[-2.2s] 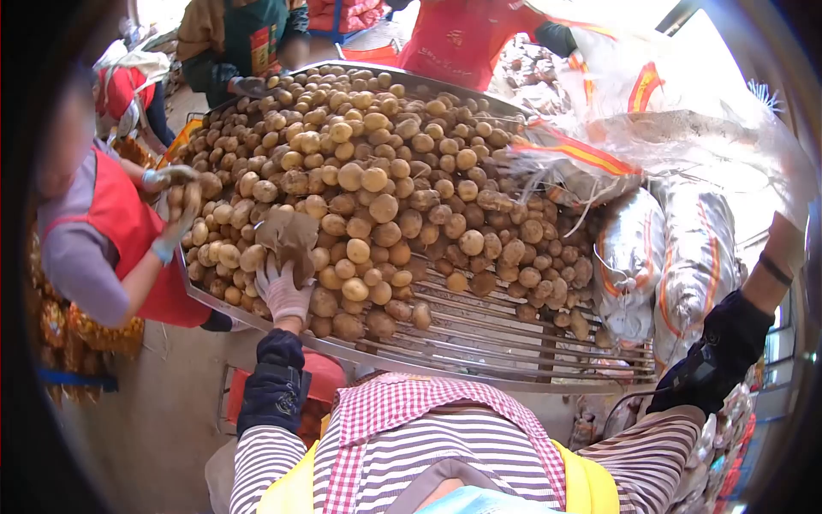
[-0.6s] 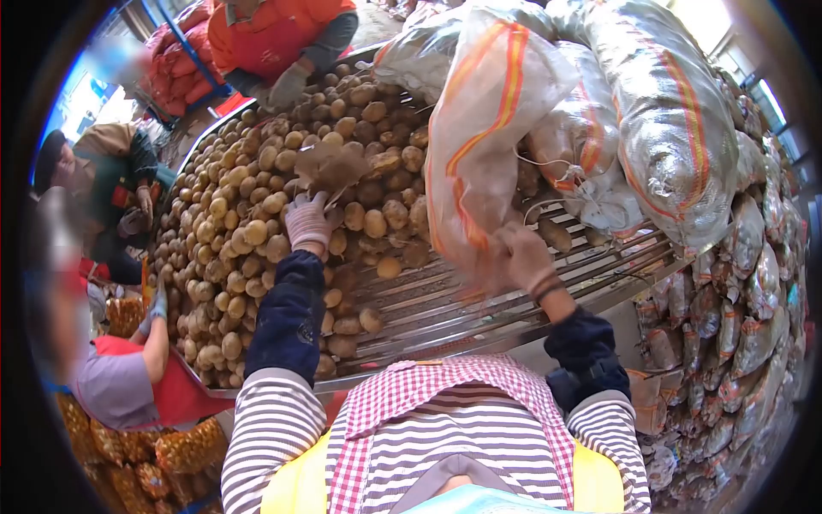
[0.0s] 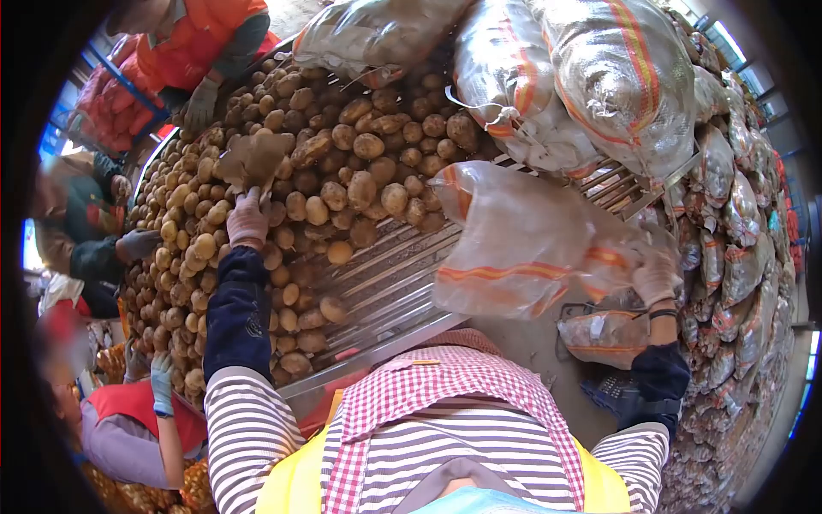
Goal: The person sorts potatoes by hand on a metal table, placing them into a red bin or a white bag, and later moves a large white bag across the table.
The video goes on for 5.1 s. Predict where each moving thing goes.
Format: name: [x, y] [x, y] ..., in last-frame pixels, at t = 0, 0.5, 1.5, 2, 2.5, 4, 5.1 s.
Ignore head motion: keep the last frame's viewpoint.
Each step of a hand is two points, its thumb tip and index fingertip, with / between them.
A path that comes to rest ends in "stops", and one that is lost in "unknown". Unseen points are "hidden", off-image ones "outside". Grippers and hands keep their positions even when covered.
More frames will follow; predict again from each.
empty white woven sack with orange stripes: [533, 244] [435, 289] [392, 268] [618, 308] [692, 322] [680, 306] hidden
crumpled brown and white paper: [254, 161] [218, 383] [262, 254] [412, 205] [515, 181] [643, 277] hidden
left hand: [268, 197]/[258, 189] [239, 394]/[239, 391] [336, 303]/[309, 305] [542, 261]/[539, 255] [518, 211]/[509, 202] [635, 311]/[636, 298] [440, 290]/[425, 265]
right hand: [625, 262]/[626, 248] [481, 264]/[454, 237] [490, 270]/[494, 238] [625, 325]/[619, 314] [695, 340]/[702, 342] [640, 299]/[648, 281] [562, 234]/[566, 214]

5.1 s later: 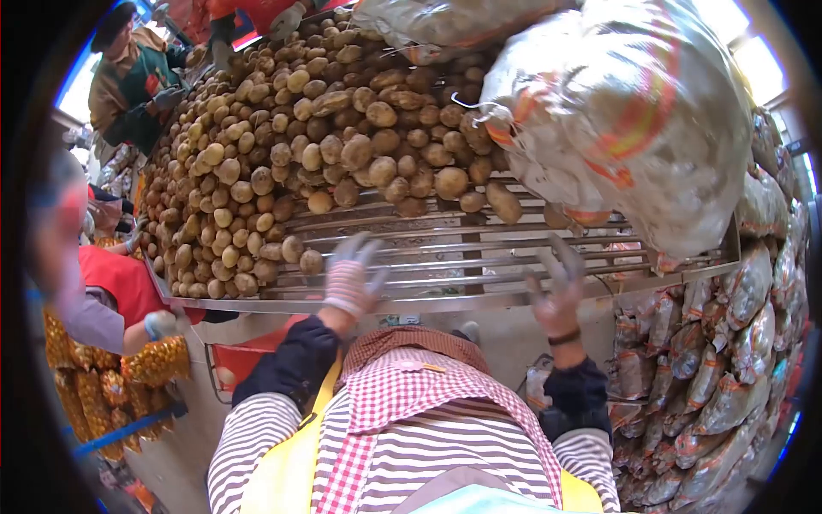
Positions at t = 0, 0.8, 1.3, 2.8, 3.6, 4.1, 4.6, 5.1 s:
handful of small potatoes: hidden hidden hidden hidden [293, 241] [287, 233] [292, 255] [283, 259]
small brown potatoes: hidden hidden hidden hidden hidden [419, 157] [344, 193] [300, 245]
left hand: [386, 275]/[380, 244] [370, 213]/[357, 185] [316, 226]/[315, 219] [307, 222]/[311, 206] [279, 214]/[303, 222] [261, 210]/[293, 204] [277, 228]/[308, 233] [265, 235]/[291, 231]
right hand: [529, 273]/[538, 251] [403, 215]/[389, 209] [344, 165]/[336, 148] [351, 201]/[340, 190] [311, 229]/[322, 206] [416, 162]/[410, 145] [335, 190]/[341, 177] [288, 244]/[286, 230]

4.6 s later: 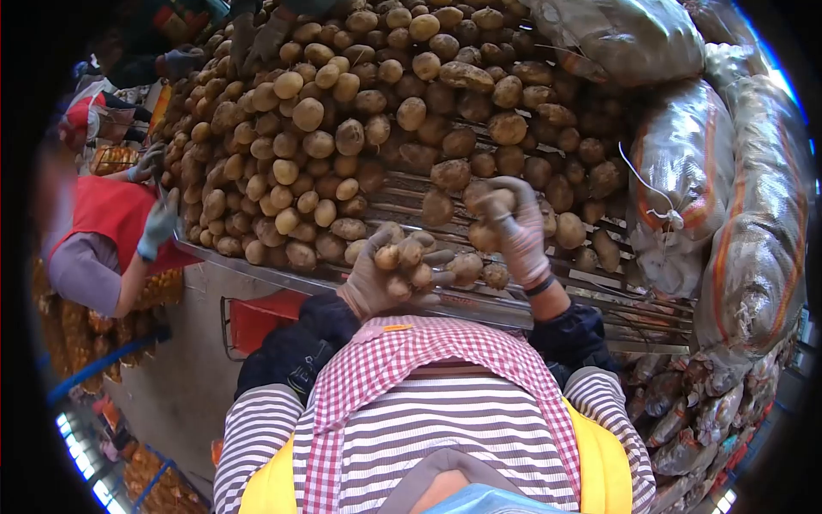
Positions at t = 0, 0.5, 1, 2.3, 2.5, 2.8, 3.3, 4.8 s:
handful of small potatoes: [403, 263] [390, 265] [380, 285] hidden hidden hidden hidden hidden
small brown potatoes: [491, 212] [421, 258] [431, 213] [367, 253] hidden hidden hidden hidden
handful of pale potatoes: hidden hidden hidden hidden hidden hidden [303, 229] [255, 327]
left hand: [386, 222]/[429, 241] [365, 226]/[404, 231] [346, 251]/[389, 256] [291, 394]/[282, 393] [266, 357]/[243, 356] [266, 214]/[253, 199] [320, 228]/[302, 208] [232, 327]/[246, 304]
right hand: [483, 207]/[488, 189] [408, 254]/[400, 230] [430, 216]/[419, 206] [366, 255]/[351, 237] [326, 223]/[309, 201] [326, 230]/[313, 213] [339, 221]/[322, 199] [241, 233]/[226, 224]

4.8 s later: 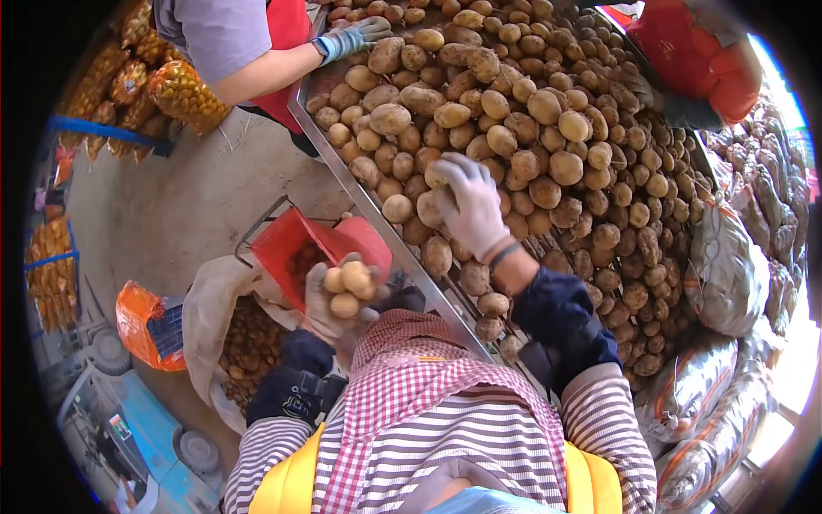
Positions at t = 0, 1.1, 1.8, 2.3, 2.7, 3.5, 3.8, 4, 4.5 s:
handful of yellow potatoes: hidden hidden hidden hidden hidden [499, 159] [473, 232] [455, 261] [464, 246]
left hand: [317, 261]/[356, 254] [517, 173]/[535, 134] [431, 58]/[428, 29] [514, 199]/[526, 182] [510, 217]/[516, 196] [513, 152]/[507, 153] [475, 188]/[484, 205] [458, 211]/[471, 231] [446, 209]/[486, 221]
right hand: [435, 198]/[429, 175] [541, 211]/[533, 203] [540, 112]/[540, 105] [510, 221]/[508, 213] [546, 282]/[544, 276] [548, 263]/[544, 247] [517, 243]/[511, 219] [506, 246]/[513, 217] [460, 281]/[462, 239]

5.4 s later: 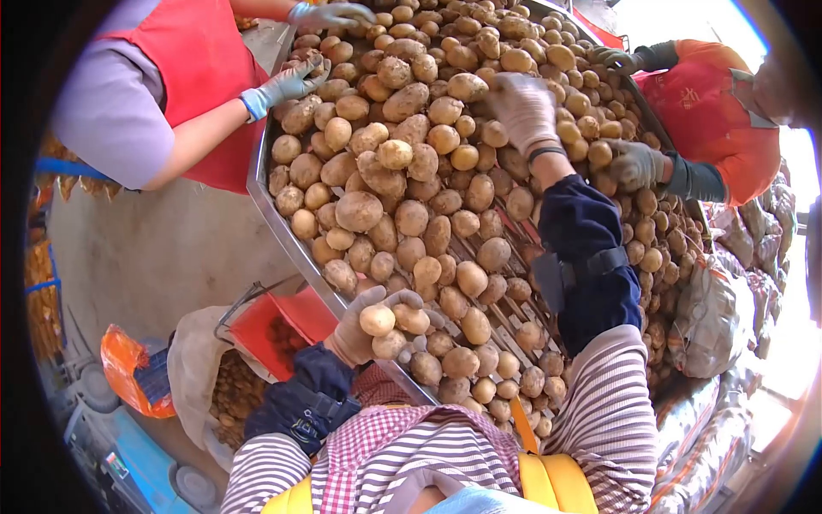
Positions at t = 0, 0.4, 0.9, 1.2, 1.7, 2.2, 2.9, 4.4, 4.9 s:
handful of yellow potatoes: [390, 325] [395, 325] [413, 357] [395, 362] [290, 379] hidden hidden hidden hidden
left hand: [373, 280]/[418, 299] [377, 281]/[421, 298] [416, 317]/[442, 313] [372, 319]/[407, 332] [269, 358]/[293, 353] [385, 260]/[358, 203] [392, 93]/[408, 61] [443, 340]/[444, 327] [396, 314]/[399, 306]
right hand: [491, 97]/[498, 82] [453, 202]/[461, 185] [414, 367]/[412, 330] [418, 280]/[411, 262] [307, 392]/[293, 374] [430, 253]/[401, 226] [536, 107]/[535, 85] [534, 380]/[552, 360] [625, 297]/[639, 287]

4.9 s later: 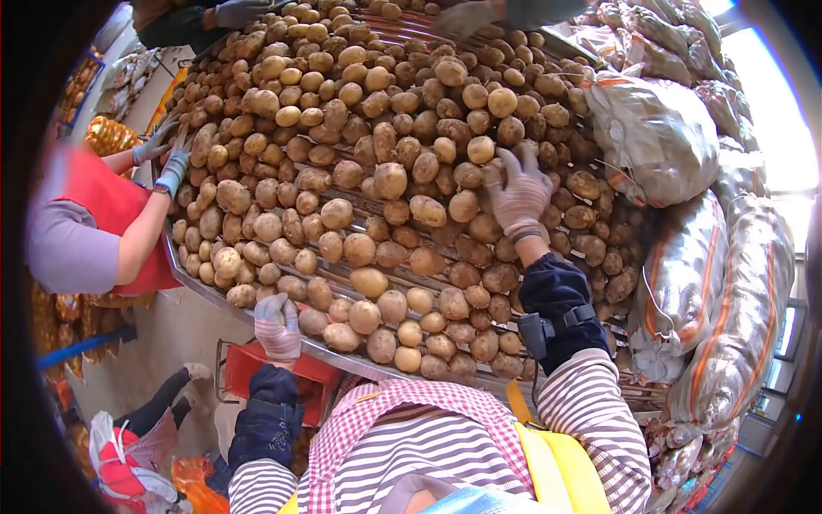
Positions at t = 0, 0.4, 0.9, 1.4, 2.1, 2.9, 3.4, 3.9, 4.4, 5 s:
muddy oval potato: hidden hidden [339, 259] [322, 356] hidden hidden hidden hidden hidden hidden
left hand: [287, 304]/[283, 296] [288, 301]/[283, 295] [279, 372]/[264, 367] [282, 420]/[271, 411] [260, 290]/[227, 303] [254, 295]/[224, 301] stops
right hand: [487, 167]/[503, 147] [358, 211]/[351, 174] [331, 282]/[321, 240] [337, 373]/[302, 353] [411, 171]/[387, 139] [455, 190]/[456, 161] [455, 173]/[472, 147] [375, 283]/[373, 228] [516, 354]/[519, 320] [385, 254]/[355, 232]

